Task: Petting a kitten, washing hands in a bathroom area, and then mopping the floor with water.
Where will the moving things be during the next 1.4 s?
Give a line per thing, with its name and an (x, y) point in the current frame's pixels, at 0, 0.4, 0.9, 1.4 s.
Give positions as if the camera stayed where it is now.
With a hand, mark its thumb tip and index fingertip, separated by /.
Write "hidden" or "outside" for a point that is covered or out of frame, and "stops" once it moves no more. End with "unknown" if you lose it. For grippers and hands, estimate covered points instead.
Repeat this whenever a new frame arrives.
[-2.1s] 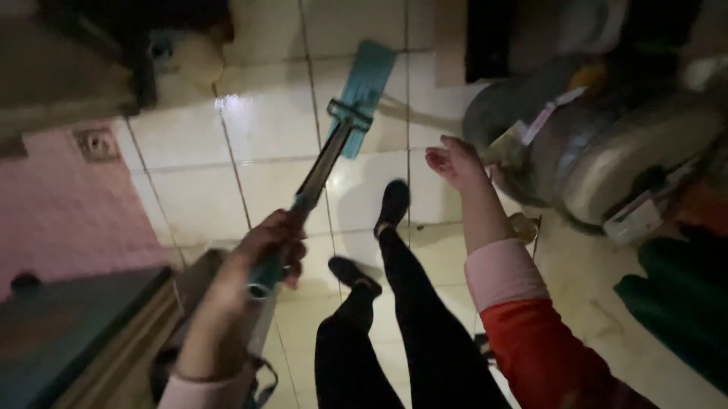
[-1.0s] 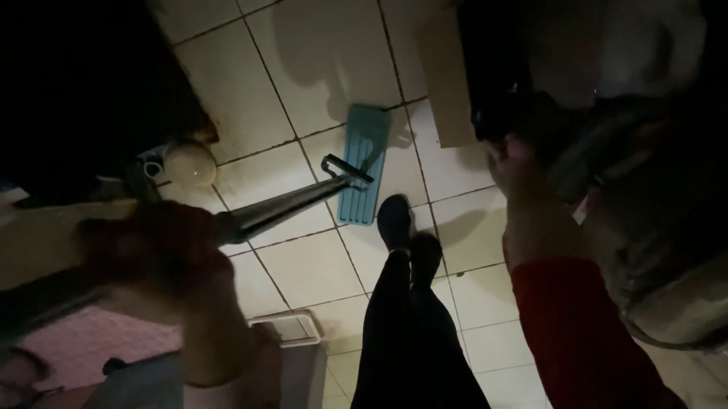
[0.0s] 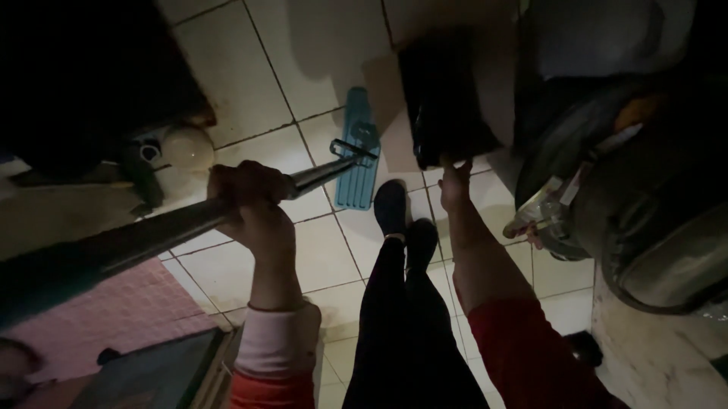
teal flat mop with metal handle: (290, 185) (287, 193) (296, 207) (243, 362)
open cardboard box: (444, 97) (441, 103) (455, 115) (407, 135)
left hand: (238, 174)/(246, 189) (213, 187)/(230, 204) (205, 232)/(234, 245) outside
right hand: (445, 160)/(462, 151) (468, 147)/(462, 135) (463, 167)/(461, 168) (464, 205)/(459, 208)

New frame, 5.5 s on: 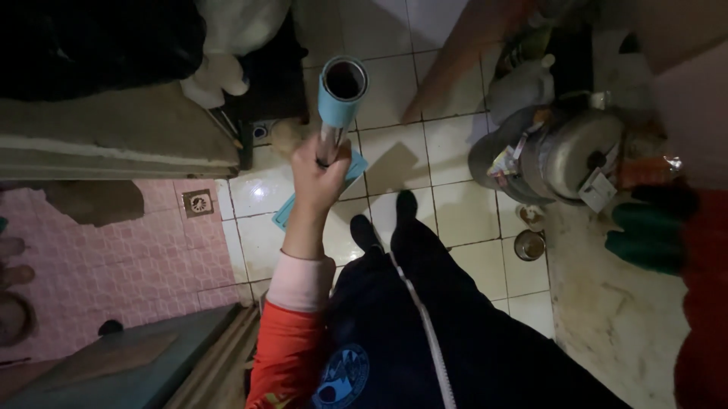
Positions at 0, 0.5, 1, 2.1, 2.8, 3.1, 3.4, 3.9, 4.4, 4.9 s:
teal flat mop with metal handle: (328, 148) (333, 154) (320, 172) (413, 171) (393, 164) (368, 183) (314, 227) (154, 312) outside outside
brown wooden door: hidden hidden (523, 46) (570, 8) (570, 8) (570, 8) (570, 8) (570, 8) hidden hidden
left hand: (345, 149)/(333, 154) (353, 148)/(335, 162) (339, 162)/(326, 155) (432, 184)/(430, 177) (414, 169)/(412, 161) (384, 189)/(386, 183) (325, 237)/(322, 224) (174, 305)/(163, 298) outside outside

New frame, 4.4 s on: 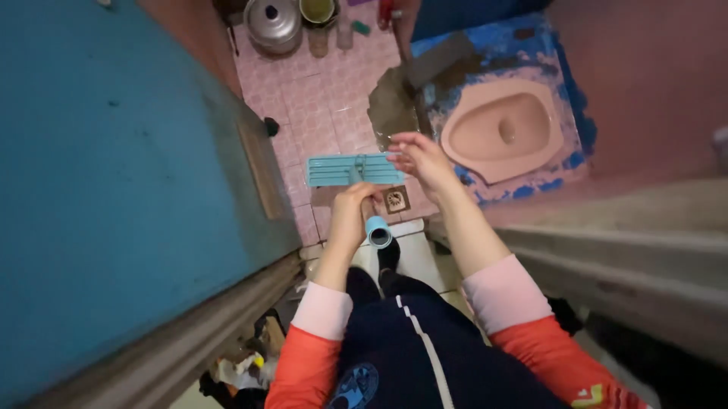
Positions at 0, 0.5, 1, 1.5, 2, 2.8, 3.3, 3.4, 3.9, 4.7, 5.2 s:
teal flat mop with metal handle: (364, 193) (348, 26) outside outside outside (399, 25) (390, 195) (402, 228) (425, 284) (454, 310) (457, 308)
green plastic water dipper: hidden hidden outside outside outside outside (370, 288) (355, 316) (359, 356) (455, 358) (386, 345)
left hand: (368, 200)/(380, 193) (361, 23)/(360, 13) outside outside outside (399, 38)/(405, 37) (386, 194)/(390, 195) (393, 229)/(396, 228) (412, 273)/(415, 279) (449, 299)/(444, 301) (450, 302)/(442, 301)
right hand: (403, 146)/(394, 139) outside outside outside outside (447, 59)/(448, 60) (328, 260)/(329, 259) (321, 286)/(323, 285) (329, 326)/(331, 321) (418, 337)/(424, 339) (364, 330)/(361, 323)

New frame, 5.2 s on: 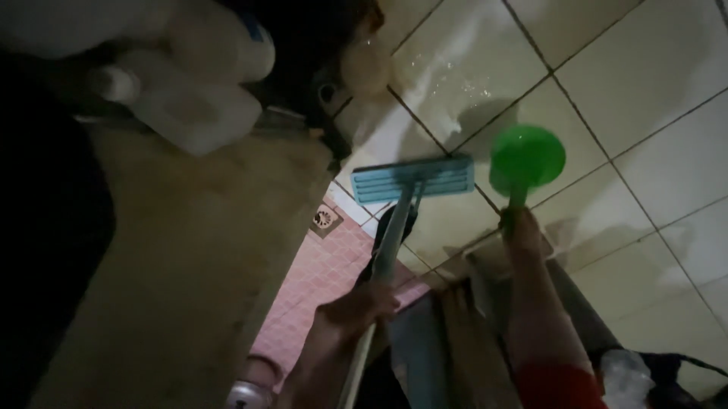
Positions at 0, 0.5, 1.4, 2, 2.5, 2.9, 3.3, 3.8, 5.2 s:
teal flat mop with metal handle: (389, 244) (379, 260) (377, 245) (382, 287) outside outside outside outside outside
green plastic water dipper: (527, 162) (450, 143) (487, 104) (481, 123) (446, 308) (283, 344) outside outside outside
left hand: (381, 304)/(388, 310) (370, 336)/(380, 323) (367, 327)/(375, 312) (367, 362)/(374, 347) outside outside outside outside outside
right hand: (513, 202)/(505, 205) (442, 178)/(442, 182) (445, 128)/(447, 123) (458, 156)/(456, 151) (426, 343)/(420, 313) (319, 383)/(311, 368) outside outside outside

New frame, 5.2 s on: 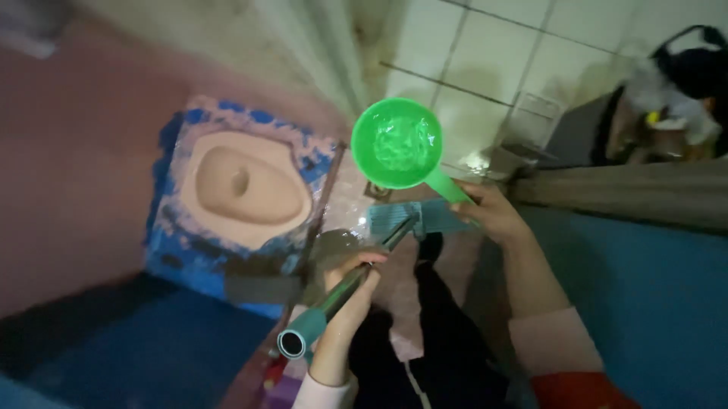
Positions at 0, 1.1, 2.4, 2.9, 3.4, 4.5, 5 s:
teal flat mop with metal handle: (373, 259) outside outside outside outside outside outside
green plastic water dipper: (398, 145) outside outside outside outside outside outside
left hand: (375, 268)/(383, 258) outside outside outside outside outside outside
right hand: (453, 207)/(444, 190) outside outside outside outside outside outside

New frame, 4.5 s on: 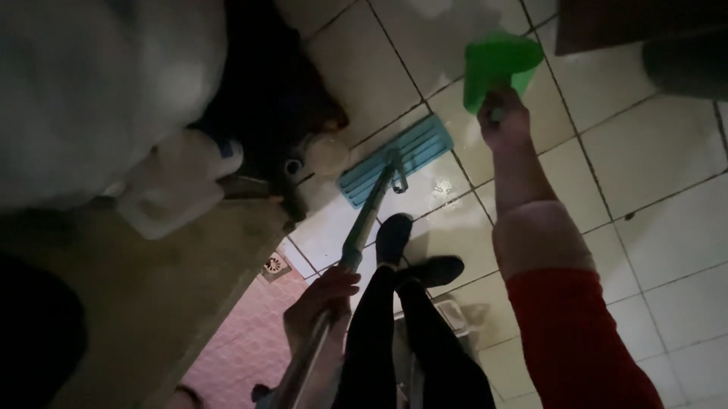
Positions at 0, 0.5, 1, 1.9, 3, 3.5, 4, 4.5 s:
teal flat mop with metal handle: (358, 233) (347, 237) (330, 215) (343, 227) outside outside outside outside
green plastic water dipper: (500, 70) (486, 135) (433, 84) (469, 136) (298, 383) outside outside outside
left hand: (349, 296)/(348, 285) (340, 299)/(343, 285) (323, 259)/(333, 249) (347, 272)/(349, 263) outside outside outside outside
right hand: (504, 91)/(500, 86) (497, 181)/(483, 174) (422, 120)/(422, 118) (447, 163)/(453, 160) (323, 400)/(321, 383) outside outside outside

